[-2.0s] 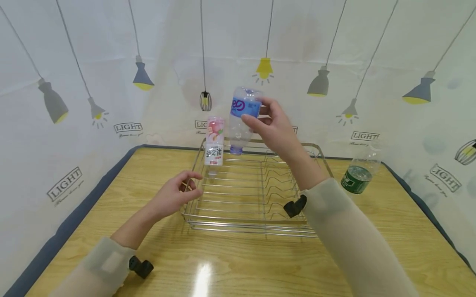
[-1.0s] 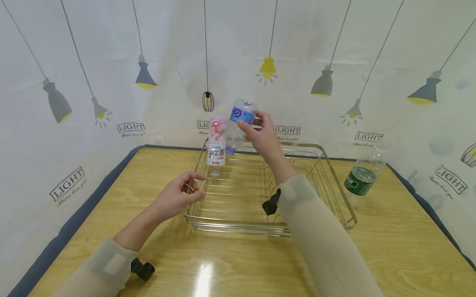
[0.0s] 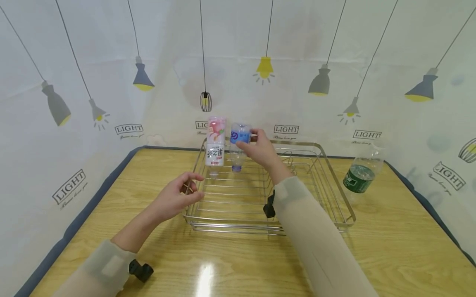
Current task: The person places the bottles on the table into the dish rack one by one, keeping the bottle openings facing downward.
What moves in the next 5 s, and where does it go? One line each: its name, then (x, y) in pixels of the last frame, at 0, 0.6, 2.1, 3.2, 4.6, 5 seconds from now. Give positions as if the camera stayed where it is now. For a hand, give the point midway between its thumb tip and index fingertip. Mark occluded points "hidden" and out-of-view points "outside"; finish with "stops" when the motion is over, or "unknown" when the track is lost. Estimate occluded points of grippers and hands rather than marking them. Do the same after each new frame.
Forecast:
small clear bottle with blue label: (239, 146) (236, 154) stops
right hand: (244, 137) (240, 145) (240, 145) (242, 142) (278, 118) (311, 124)

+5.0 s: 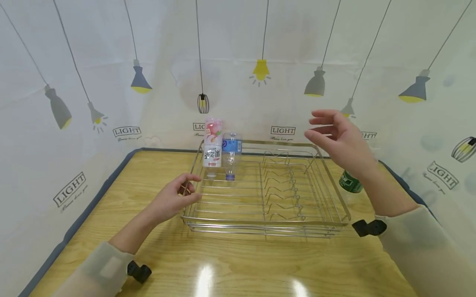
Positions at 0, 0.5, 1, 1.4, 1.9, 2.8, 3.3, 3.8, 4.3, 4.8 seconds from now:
clear bottle with green label: (354, 177) (354, 177) (354, 177) (354, 177) (356, 174) (361, 168) (366, 153) (340, 151) (309, 158) (288, 164)
left hand: (204, 186) (204, 186) (204, 186) (204, 186) (204, 186) (204, 184) (195, 168) (214, 156) (246, 155) (263, 160)
right hand: (306, 125) (366, 123) (379, 139) (367, 155) (355, 164) (356, 156) (364, 146) (334, 140) (299, 151) (280, 165)

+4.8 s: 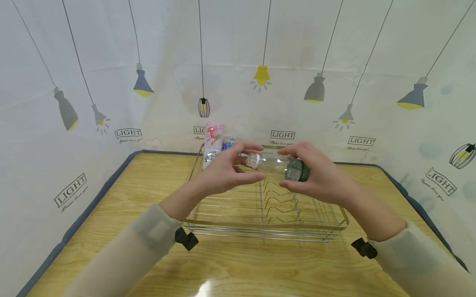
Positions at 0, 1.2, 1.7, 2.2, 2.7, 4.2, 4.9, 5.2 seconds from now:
clear bottle with green label: (287, 167) (271, 170) (263, 170) (266, 169) (263, 168) (256, 159) stops
left hand: (262, 163) (239, 164) (231, 165) (236, 172) (245, 174) (248, 166) stops
right hand: (279, 168) (292, 167) (295, 170) (297, 161) (290, 153) (269, 149) (261, 150) (261, 152)

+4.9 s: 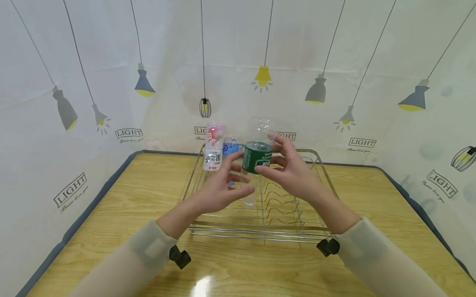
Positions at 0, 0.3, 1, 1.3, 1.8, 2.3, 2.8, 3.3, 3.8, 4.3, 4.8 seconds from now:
clear bottle with green label: (256, 161) (255, 161) (265, 153) (267, 149) (265, 136) (254, 126) (246, 122) (242, 122) (244, 126) (250, 130) (253, 138)
left hand: (250, 167) (250, 169) (212, 173) (197, 177) (200, 185) stops
right hand: (262, 151) (262, 152) (271, 144) (274, 140) (272, 127) (263, 119) (253, 115) (248, 115) (250, 118) (256, 120) (258, 126)

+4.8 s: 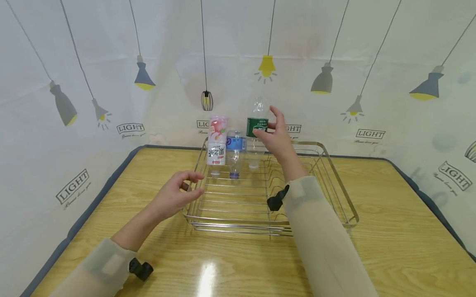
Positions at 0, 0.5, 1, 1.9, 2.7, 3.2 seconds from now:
clear bottle with green label: (257, 132) (256, 140) stops
right hand: (262, 119) (261, 125) (261, 128) (260, 132) (260, 132) (265, 121)

